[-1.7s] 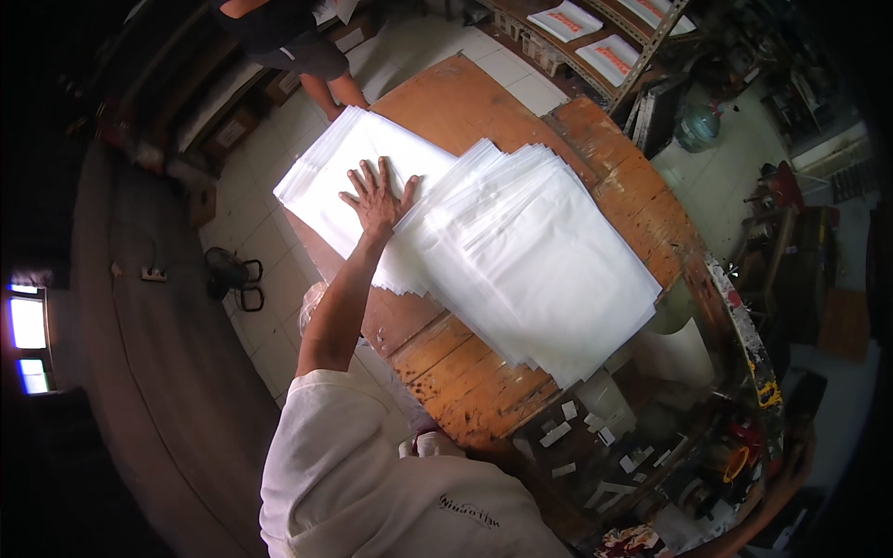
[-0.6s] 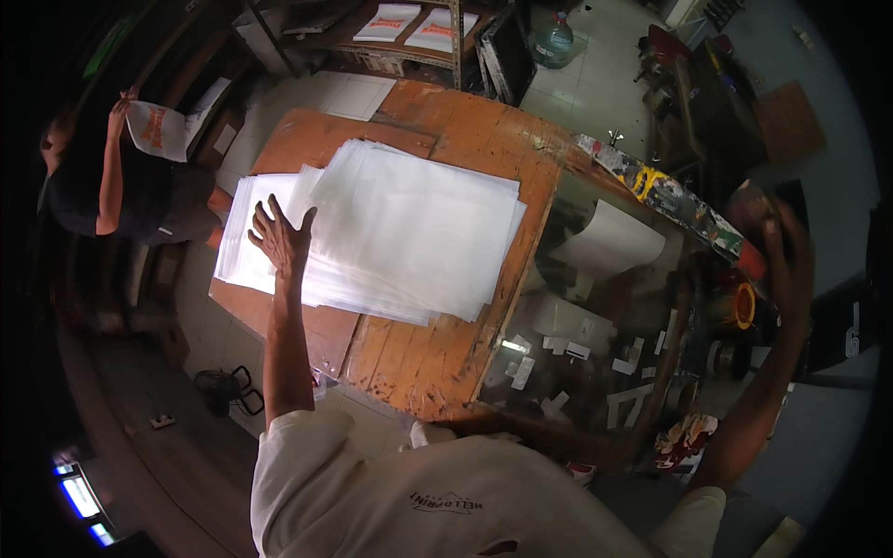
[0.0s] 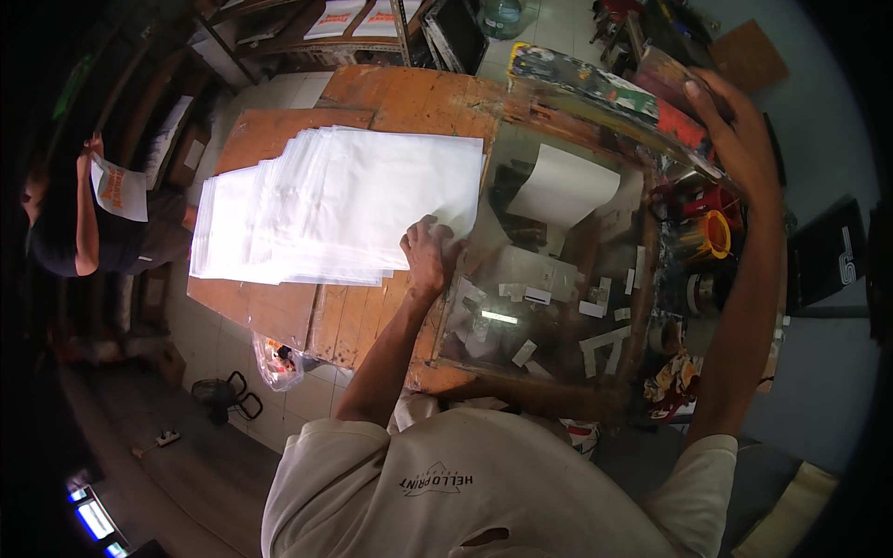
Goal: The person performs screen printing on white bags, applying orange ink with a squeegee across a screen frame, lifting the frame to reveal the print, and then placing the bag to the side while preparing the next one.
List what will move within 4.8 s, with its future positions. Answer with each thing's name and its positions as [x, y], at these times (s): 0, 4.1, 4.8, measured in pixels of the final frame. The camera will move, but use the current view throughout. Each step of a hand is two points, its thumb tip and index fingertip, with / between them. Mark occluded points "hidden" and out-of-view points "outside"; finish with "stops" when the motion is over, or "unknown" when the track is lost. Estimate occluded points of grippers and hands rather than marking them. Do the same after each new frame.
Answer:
screen printing frame: [621, 109] hidden [571, 221]
wooden squeegee: [677, 81] hidden [561, 283]
white bag: [407, 193] [553, 236] hidden
left hand: [460, 242]/[446, 231] [564, 350]/[564, 321] [500, 307]/[506, 311]

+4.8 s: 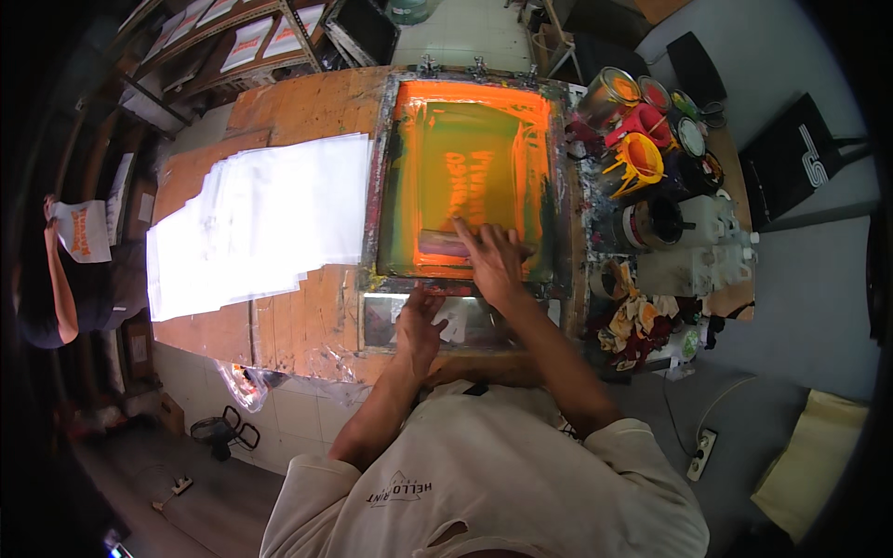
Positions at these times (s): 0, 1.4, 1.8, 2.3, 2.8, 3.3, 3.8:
screen printing frame: [470, 181] [463, 179] [472, 159] [465, 22] [480, 17] [459, 46] [444, 38]
wooden squeegee: [472, 247] [479, 152] [479, 234] [487, 153] [493, 63] outside outside
white bag: hidden hidden hidden [473, 189] [196, 117] stops
white bag: [300, 206] [300, 206] [300, 206] [300, 206] [300, 206] [326, 200] [304, 204]
left hand: [416, 284]/[429, 288] [426, 291]/[429, 302] [424, 267]/[429, 258] [384, 202]/[367, 202] [239, 216]/[232, 214] [356, 243]/[342, 239] [334, 229]/[332, 230]
right hand: [477, 254]/[458, 220] [486, 163]/[459, 134] [474, 250]/[470, 202] outside/[512, 1] outside outside outside

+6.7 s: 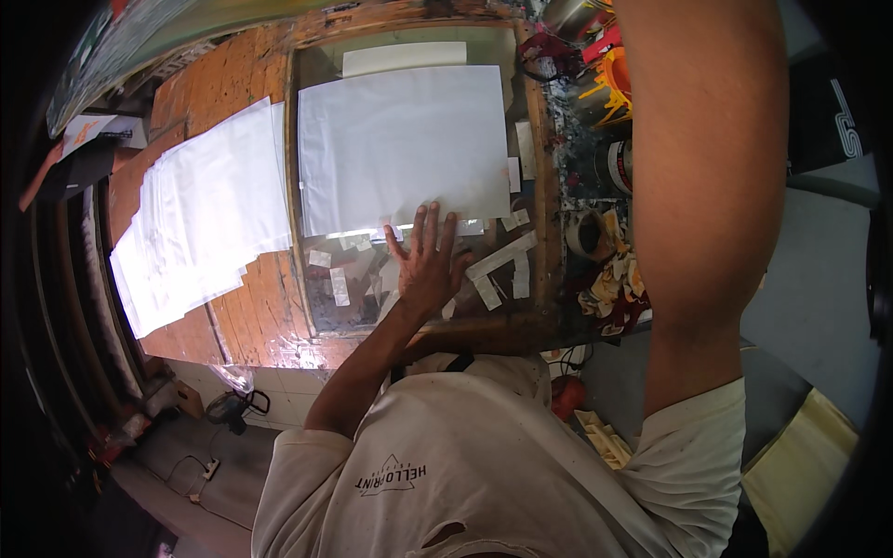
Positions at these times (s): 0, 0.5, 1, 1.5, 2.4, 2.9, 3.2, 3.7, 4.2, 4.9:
screen printing frame: hidden hidden outside [395, 135] [402, 120] [400, 124] [383, 125] [326, 94] outside outside
wooden squeegee: hidden hidden hidden [410, 221] [408, 55] [410, 41] [409, 174] [301, 101] outside outside
white bag: [405, 151] [398, 151] [393, 154] hidden hidden hidden hidden [306, 241] [370, 143] [173, 196]
white bag: [226, 195] [226, 195] [226, 195] [226, 195] [226, 195] [226, 195] [226, 195] [226, 195] [226, 195] [249, 191]
left hand: [469, 255]/[452, 216] [473, 255]/[455, 215] [471, 253]/[453, 211] [350, 280]/[383, 265] [363, 265]/[383, 271] [370, 272]/[386, 276] [364, 266]/[377, 275] [305, 196]/[311, 198] [289, 159]/[289, 168] [294, 220]/[283, 218]

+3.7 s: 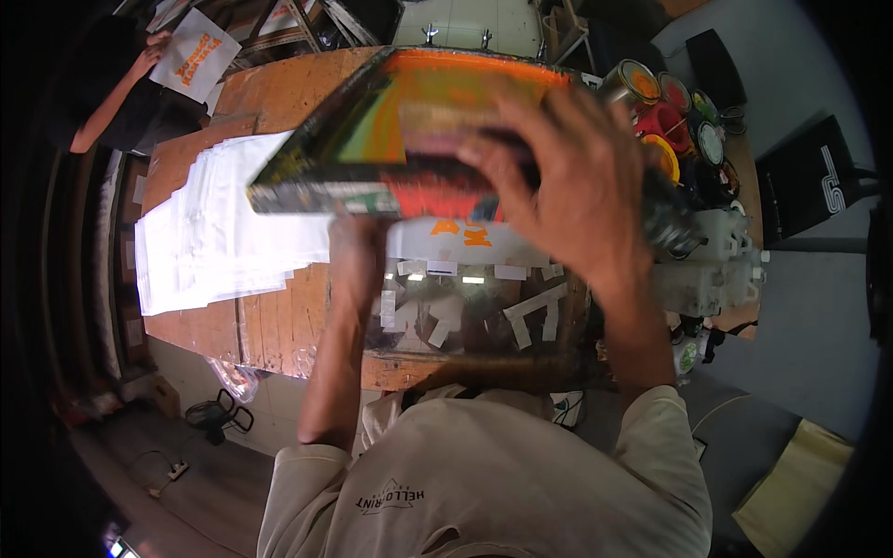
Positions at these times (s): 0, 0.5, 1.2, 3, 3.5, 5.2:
screen printing frame: [453, 133] [468, 31] [458, 42] [410, 16] [408, 18] [305, 31]
wooden squeegee: [481, 133] [497, 50] outside hidden hidden hidden
white bag: [453, 237] [444, 180] [141, 106] stops
white bag: [265, 223] [265, 223] [317, 200] [466, 194] stops
left hand: [388, 215]/[389, 220] [354, 183]/[350, 192] [347, 241]/[336, 236] [499, 294]/[493, 258] [501, 296]/[496, 260] [495, 288]/[486, 253]
right hand: [478, 149]/[500, 84] outside outside outside outside outside

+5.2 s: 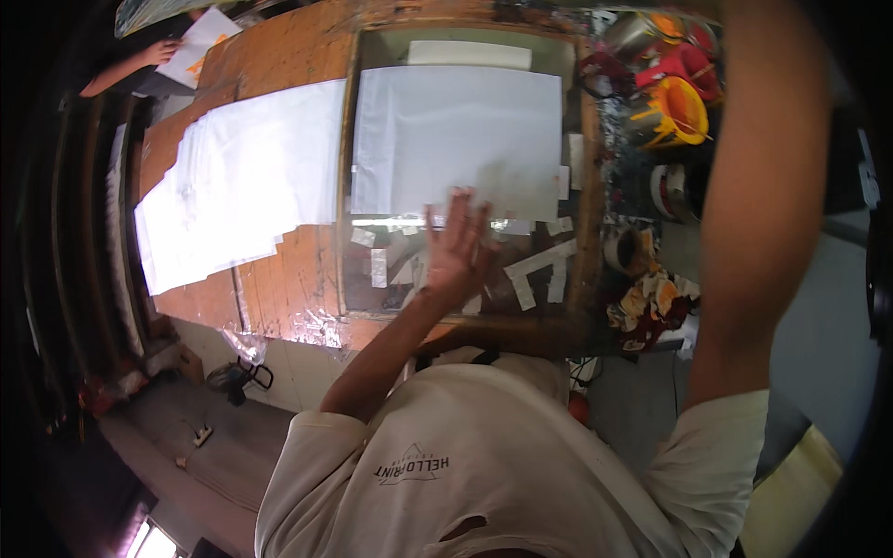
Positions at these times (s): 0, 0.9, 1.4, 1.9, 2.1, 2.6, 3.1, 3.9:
screen printing frame: [195, 8] [458, 120] [462, 115] [454, 119] [450, 114] [409, 70] outside outside
wooden squeegee: hidden [464, 206] [474, 46] [455, 83] [462, 190] [392, 34] outside outside
white bag: [458, 142] [458, 142] [458, 142] [458, 142] [458, 142] [458, 142] [400, 132] [215, 138]
left hand: [495, 242]/[485, 203] [405, 247]/[430, 251] [409, 249]/[430, 260] [414, 256]/[425, 260] [417, 256]/[426, 254] [345, 139]/[362, 141] [313, 148]/[309, 156] [312, 197]/[311, 198]
right hand: outside [469, 209]/[444, 177] [477, 52]/[453, 20] [460, 89]/[428, 63] [476, 200]/[432, 163] [388, 62]/outside unknown

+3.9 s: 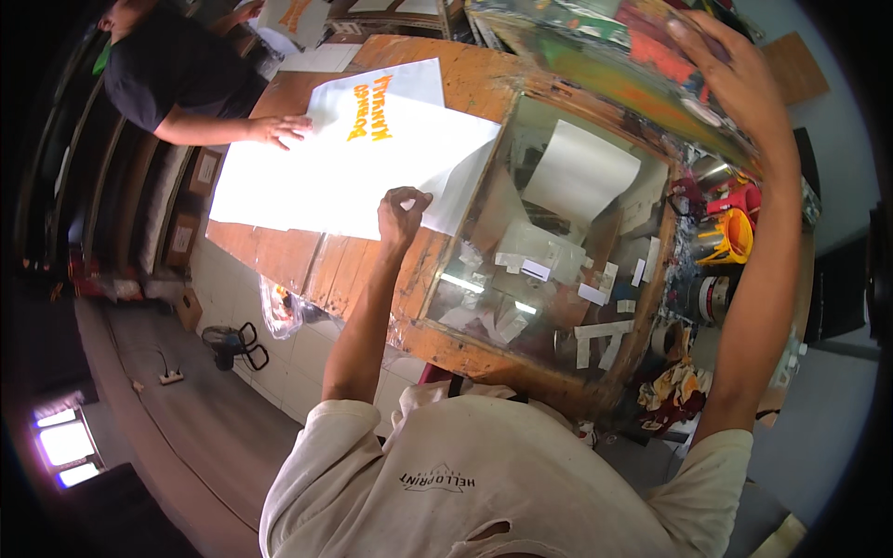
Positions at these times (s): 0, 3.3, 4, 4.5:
screen printing frame: [621, 77] [563, 32] [581, 198] [585, 195]
wooden squeegee: [670, 28] hidden [562, 273] [602, 157]
white bag: [426, 170] [597, 216] hidden hidden
left hand: [435, 205]/[432, 206] [567, 262]/[563, 230] [498, 282]/[509, 292] [500, 280]/[511, 296]
right hand: [671, 23]/[678, 24] [679, 35]/[675, 33] [565, 275]/[560, 241] [602, 162]/[596, 126]

